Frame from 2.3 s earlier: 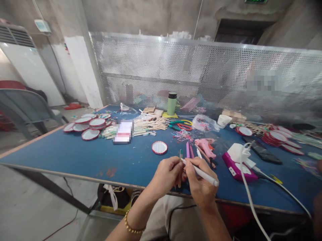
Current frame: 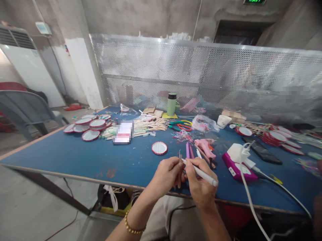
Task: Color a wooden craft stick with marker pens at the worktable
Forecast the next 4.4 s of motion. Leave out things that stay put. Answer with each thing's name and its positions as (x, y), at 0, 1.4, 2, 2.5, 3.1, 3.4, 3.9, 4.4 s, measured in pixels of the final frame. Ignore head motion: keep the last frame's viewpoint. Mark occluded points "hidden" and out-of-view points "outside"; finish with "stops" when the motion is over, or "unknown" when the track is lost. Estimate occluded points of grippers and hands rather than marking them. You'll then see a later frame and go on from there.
white marker pen: (200, 173) (202, 173) (202, 173) (207, 175) (202, 175) stops

